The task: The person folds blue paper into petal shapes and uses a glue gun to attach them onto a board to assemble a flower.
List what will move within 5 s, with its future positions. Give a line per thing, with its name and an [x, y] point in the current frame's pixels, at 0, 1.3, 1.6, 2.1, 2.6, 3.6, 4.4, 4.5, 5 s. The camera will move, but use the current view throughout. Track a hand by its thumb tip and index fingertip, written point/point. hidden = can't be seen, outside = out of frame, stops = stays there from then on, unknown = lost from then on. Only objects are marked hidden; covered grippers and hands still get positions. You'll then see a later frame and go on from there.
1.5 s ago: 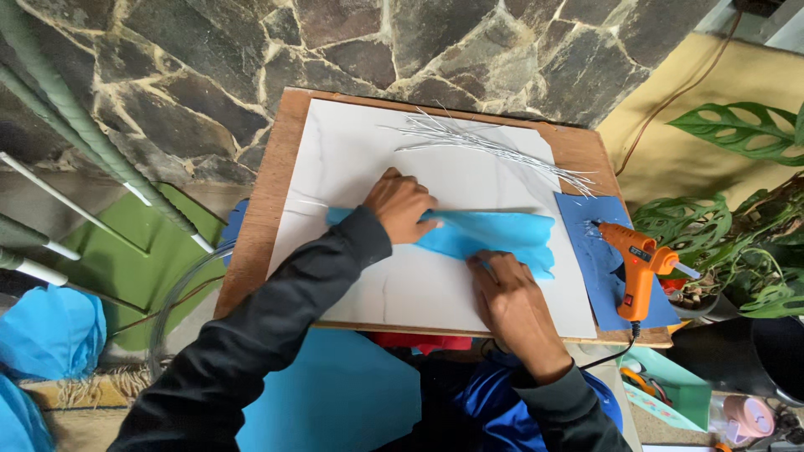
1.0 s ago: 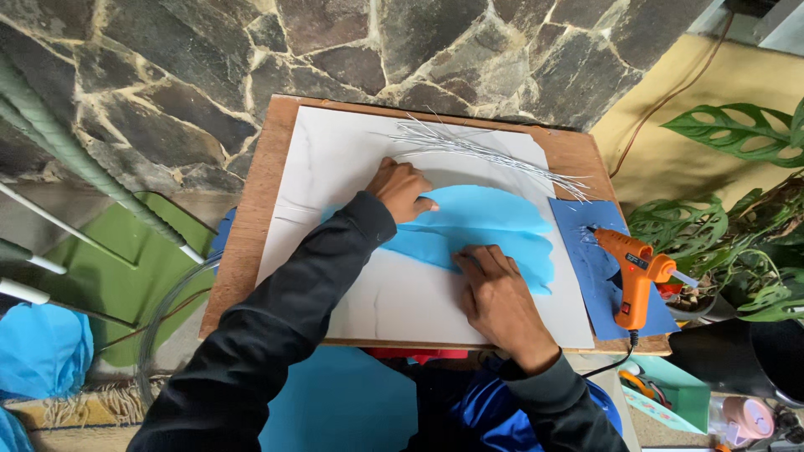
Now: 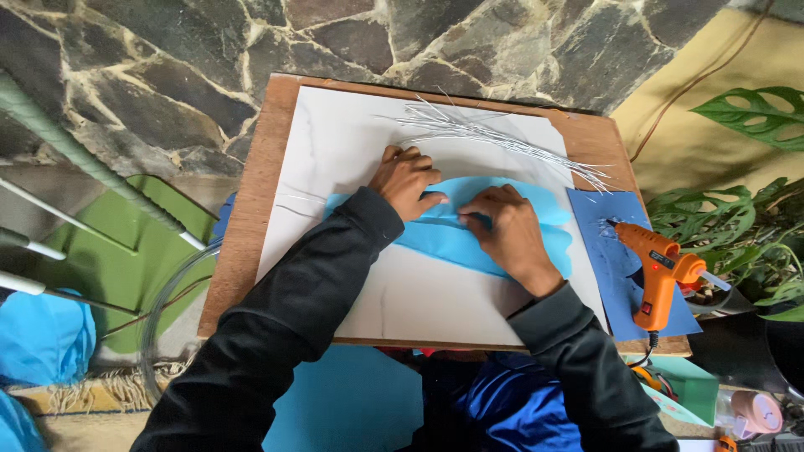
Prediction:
blue paper petal with wire ribs: [459, 223] [454, 226] [455, 223] [455, 221] [454, 222] [454, 231] [459, 231] [461, 230] [462, 241]
left hand: [443, 195]/[431, 187] [442, 180]/[443, 167] [460, 259]/[460, 218] [458, 260]/[458, 221] [456, 259]/[457, 221] [404, 282]/[386, 221] [369, 243]/[371, 209] [357, 236]/[367, 213] [363, 213]/[365, 215]
right hand: [464, 218]/[460, 213] [466, 252]/[457, 221] [468, 249]/[464, 216] [488, 241]/[498, 202] [496, 236]/[510, 200] [454, 241]/[447, 205] [419, 246]/[419, 217] [410, 254]/[413, 226] [392, 256]/[377, 246]

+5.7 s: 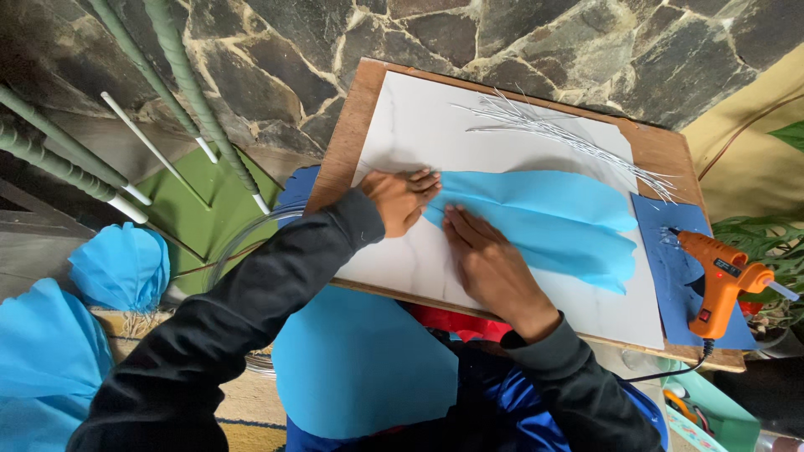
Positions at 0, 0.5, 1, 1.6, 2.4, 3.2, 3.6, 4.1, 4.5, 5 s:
left hand: [422, 209]/[437, 189] [453, 236]/[466, 197] [468, 243]/[467, 192] [460, 242]/[476, 202] [488, 227]/[464, 183] [488, 228]/[464, 184] [487, 228]/[465, 184] [500, 237]/[463, 184] stops
right hand: [463, 253]/[444, 224] [451, 264]/[447, 231] [451, 266]/[449, 232] [484, 285]/[491, 244] [509, 285]/[521, 247] [568, 281]/[561, 259] [571, 280]/[551, 269] [578, 294]/[565, 278] [598, 308]/[581, 283] [598, 322]/[600, 291]

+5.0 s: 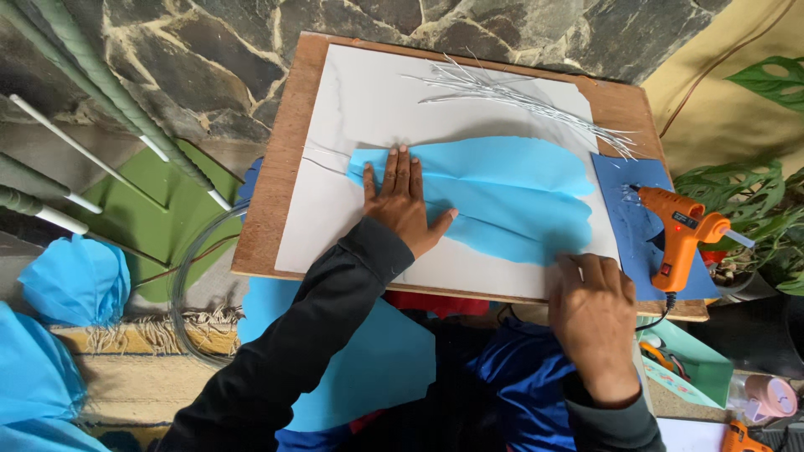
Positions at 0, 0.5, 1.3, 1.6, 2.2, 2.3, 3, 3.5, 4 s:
left hand: [456, 211]/[415, 155] [447, 213]/[416, 160] [454, 214]/[415, 162] [452, 212]/[416, 161] [440, 214]/[397, 155] [437, 215]/[398, 155] [438, 215]/[407, 156] [428, 208]/[406, 155] [435, 243]/[449, 202]
right hand: [562, 290]/[561, 258] [445, 196]/[436, 162] [479, 205]/[496, 165] [487, 207]/[512, 163] [506, 200]/[533, 165] [533, 188]/[543, 165] [474, 178]/[472, 175] [515, 210]/[513, 217] [529, 401]/[534, 408]

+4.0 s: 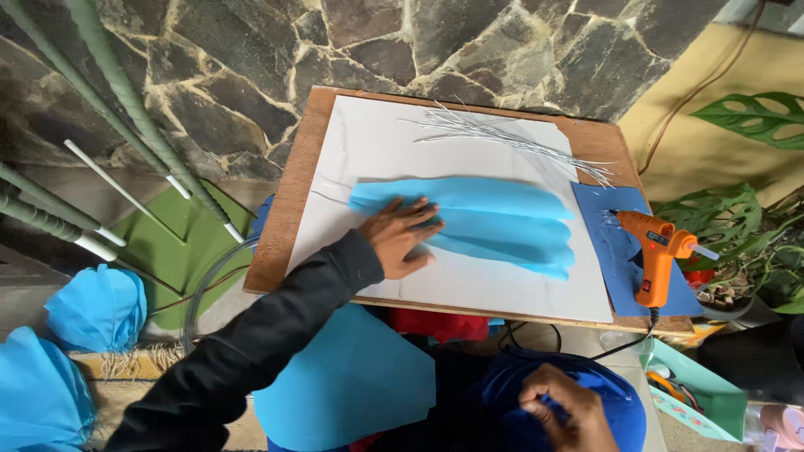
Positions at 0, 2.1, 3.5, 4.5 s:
blue paper petal with wire ribs: [467, 221] [709, 75] [419, 342] [413, 289]
left hand: [431, 259]/[443, 222] [278, 378]/[289, 358] [445, 171]/[451, 172] [366, 262]/[374, 269]
right hand: [519, 401]/[525, 408] [756, 71]/[755, 60] [466, 402]/[445, 382] [469, 316]/[459, 277]

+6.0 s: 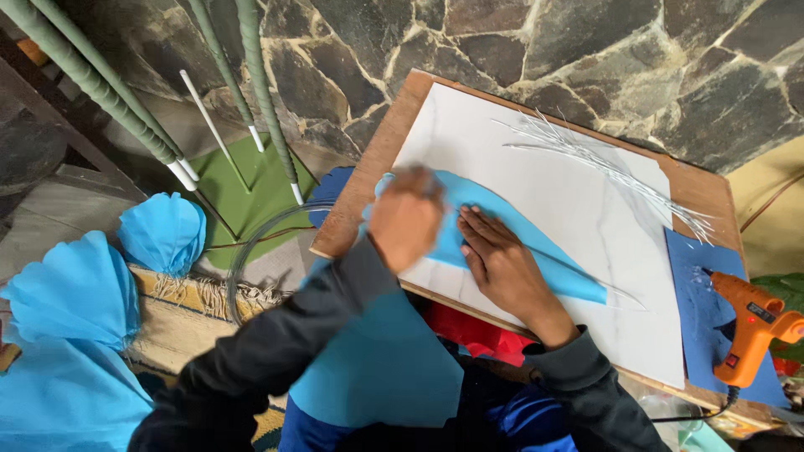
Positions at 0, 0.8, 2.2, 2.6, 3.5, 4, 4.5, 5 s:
left hand: [445, 203]/[442, 194] [467, 251]/[458, 208] [415, 239]/[384, 198] [410, 251]/[374, 192] [468, 286]/[469, 265] [502, 315]/[508, 271] [543, 331]/[539, 296] [542, 329]/[538, 300]
right hand: [461, 245]/[454, 220] [473, 199]/[484, 176] [485, 188]/[483, 164] [477, 255]/[463, 255] [557, 267]/[540, 255] [555, 266]/[556, 259] [582, 252]/[571, 249] [579, 270]/[569, 263]

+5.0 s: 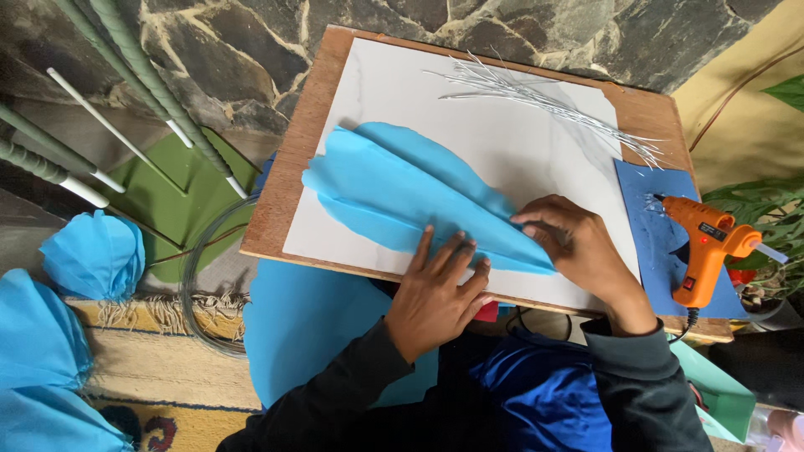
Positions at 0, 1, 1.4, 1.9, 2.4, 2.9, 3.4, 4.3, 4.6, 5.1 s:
left hand: [494, 296]/[487, 266] [520, 279]/[496, 233] [444, 233]/[457, 197] [395, 193]/[375, 152] [398, 193]/[355, 134] [400, 200]/[353, 145] [391, 282]/[381, 254] [408, 227]/[401, 198] [414, 207]/[384, 162] [442, 206]/[416, 152]
right hand: [525, 227]/[513, 221] [521, 222]/[499, 214] [475, 247]/[460, 215] [473, 250]/[461, 217] [476, 251]/[464, 212] [428, 242]/[414, 200] [422, 232]/[414, 191] [421, 234]/[414, 192] [424, 234]/[416, 192] [428, 232]/[421, 192]

